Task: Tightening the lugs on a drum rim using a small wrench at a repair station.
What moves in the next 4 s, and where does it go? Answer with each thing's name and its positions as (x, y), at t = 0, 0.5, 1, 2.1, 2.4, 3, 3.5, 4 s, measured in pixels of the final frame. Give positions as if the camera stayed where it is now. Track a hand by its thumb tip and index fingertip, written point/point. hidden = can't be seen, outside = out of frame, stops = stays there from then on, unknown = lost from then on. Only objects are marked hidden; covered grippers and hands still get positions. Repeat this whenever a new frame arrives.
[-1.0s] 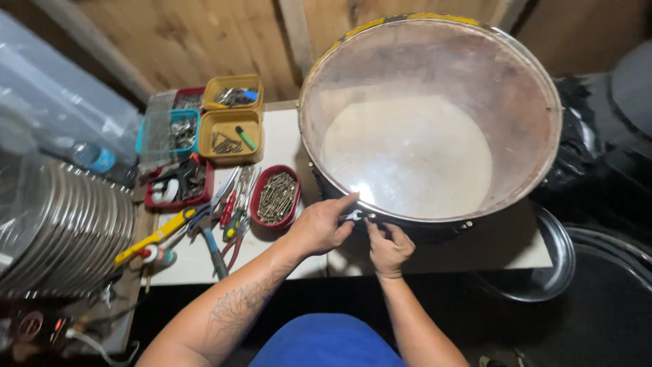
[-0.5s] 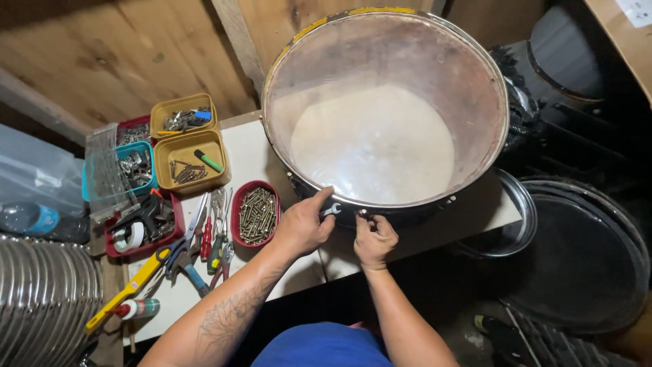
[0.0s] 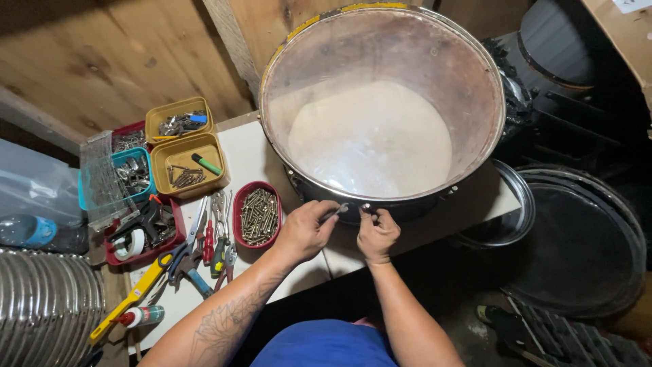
small silver wrench: (335, 211) (339, 218) (352, 211) (359, 216) (360, 209) (372, 221) (360, 211) (383, 243)
left hand: (336, 219)/(338, 207) (336, 223)/(340, 212) (354, 212)/(355, 204) (362, 215)/(363, 213) (363, 207)/(361, 208) (376, 222)/(373, 221) (361, 207)/(359, 207) (381, 217)/(375, 223)
right hand: (364, 208)/(367, 213) (368, 211)/(371, 208) (374, 217)/(371, 208) (369, 219)/(371, 218) (370, 221)/(372, 218) (368, 222)/(369, 216) (367, 215)/(371, 216) (364, 225)/(369, 222)

